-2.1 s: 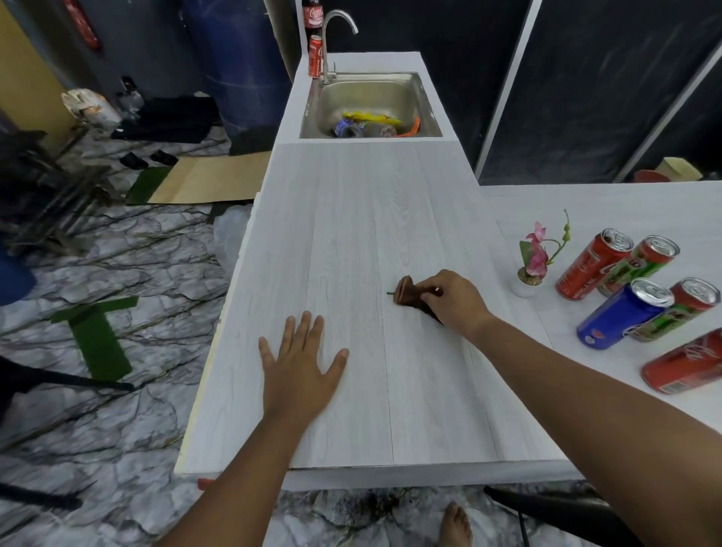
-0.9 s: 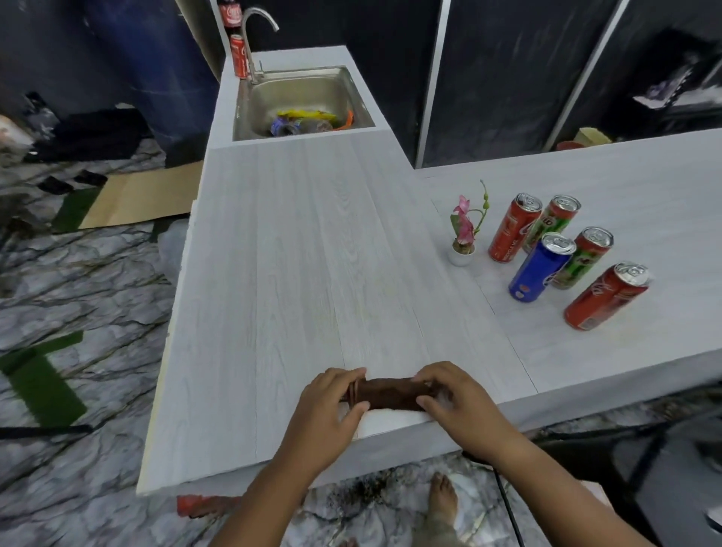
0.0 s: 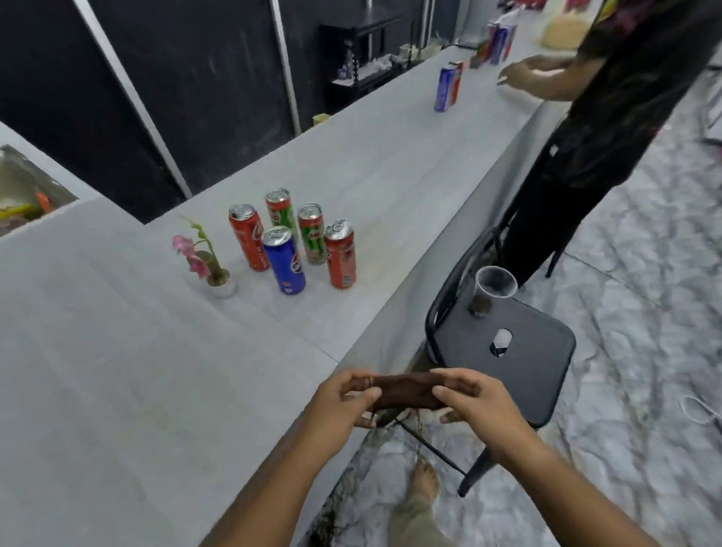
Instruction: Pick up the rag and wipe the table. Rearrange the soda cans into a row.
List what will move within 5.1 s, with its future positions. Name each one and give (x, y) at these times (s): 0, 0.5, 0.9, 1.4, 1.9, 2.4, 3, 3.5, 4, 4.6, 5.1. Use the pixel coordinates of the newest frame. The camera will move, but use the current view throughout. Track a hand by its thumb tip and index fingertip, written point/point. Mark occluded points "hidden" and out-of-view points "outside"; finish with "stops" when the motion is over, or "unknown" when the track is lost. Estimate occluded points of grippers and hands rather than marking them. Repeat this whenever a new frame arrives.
brown rag: (406, 390) (518, 383) (515, 379) (512, 365) (514, 383) hidden hidden hidden hidden hidden hidden
blue Pepsi can: (284, 262) (284, 262) (284, 262) (284, 262) (284, 262) (284, 262) (277, 264) (146, 341) (31, 403) (29, 388) (22, 378)
red Coca-Cola can: (341, 255) (341, 255) (341, 255) (341, 255) (341, 255) (341, 255) (332, 253) (244, 301) (118, 342) (104, 333) (84, 333)
left hand: (377, 392)/(379, 381) (486, 369)/(495, 365) (486, 366)/(494, 362) (479, 355)/(483, 336) (358, 338)/(357, 318) (285, 285)/(256, 264) (294, 275)/(261, 260) (175, 349)/(135, 339) (64, 415)/(15, 402) (69, 397)/(14, 389) (62, 391)/(24, 377)
right hand: (441, 390)/(434, 376) (540, 400)/(537, 391) (533, 395)/(534, 386) (520, 369)/(525, 359) (421, 338)/(426, 320) (333, 287)/(353, 250) (318, 277)/(334, 245) (239, 333)/(243, 293) (119, 374)/(116, 334) (99, 368)/(103, 327) (85, 365)/(77, 328)

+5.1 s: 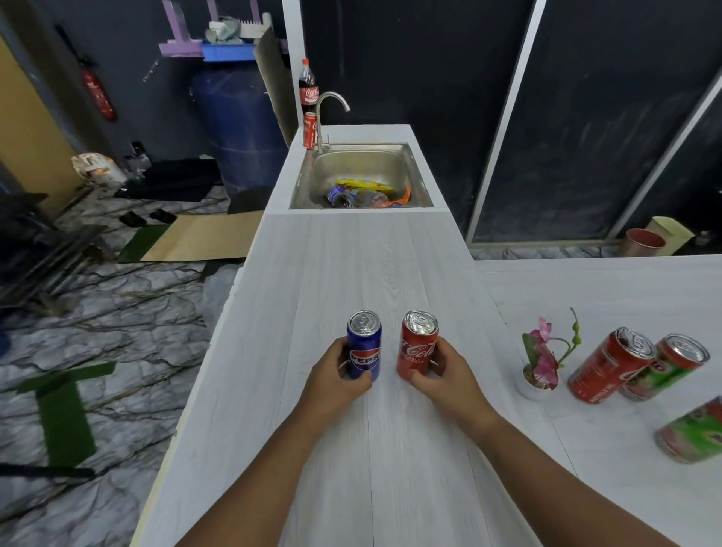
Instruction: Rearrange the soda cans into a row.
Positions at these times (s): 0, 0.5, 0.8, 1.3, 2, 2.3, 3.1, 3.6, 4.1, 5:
red Coca-Cola can: (610, 365) (610, 365) (610, 365) (610, 365) (612, 368) (623, 387) (383, 423) (320, 362) (309, 348) (314, 349)
green Milo can: (693, 433) (693, 433) (693, 433) (693, 433) (707, 427) (710, 434) (522, 425) (467, 354) stops
left hand: (378, 379)/(363, 344) (363, 401)/(335, 360) (399, 441)/(378, 399) (619, 487)/(593, 416) (623, 401)/(595, 363) (632, 425)/(608, 380) (393, 458)/(366, 416) (333, 393)/(310, 360) (320, 380)/(301, 350) (328, 429)/(293, 395)
right hand: (401, 372)/(414, 337) (426, 390)/(446, 345) (457, 416)/(476, 376) (651, 454)/outside (664, 438)/(702, 426) (663, 447)/(698, 435) (488, 448)/(512, 423) (446, 378)/(463, 359) (448, 370)/(465, 353) (451, 406)/(490, 370)

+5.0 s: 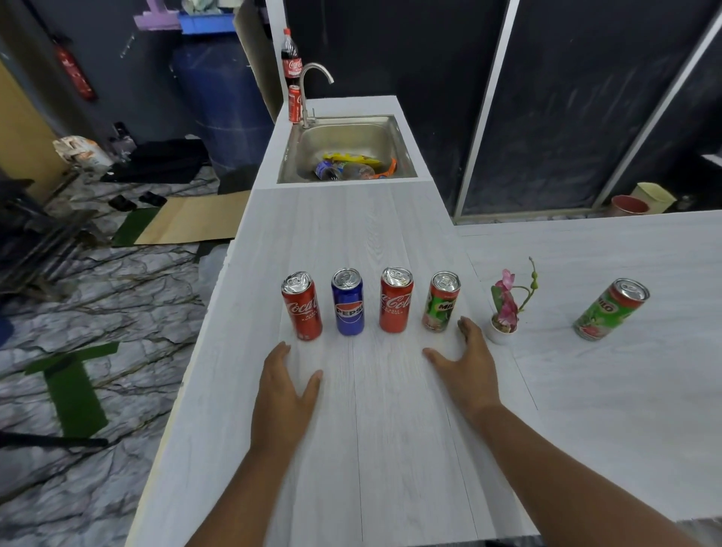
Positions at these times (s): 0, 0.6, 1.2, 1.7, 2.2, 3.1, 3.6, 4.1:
green Milo can: (610, 310) (610, 310) (610, 310) (611, 323) (500, 369) (279, 349) (246, 313) (247, 314)
left hand: (318, 373)/(285, 347) (434, 425)/(419, 391) (513, 409)/(502, 381) (489, 404)/(487, 385) (337, 425)/(334, 399) (222, 417)/(219, 395) stops
right hand: (426, 350)/(463, 320) (483, 407)/(517, 376) (591, 314)/(655, 298) (581, 336)/(604, 321) (477, 392)/(495, 363) (268, 376)/(286, 342) (238, 338)/(252, 306) (238, 337)/(252, 307)

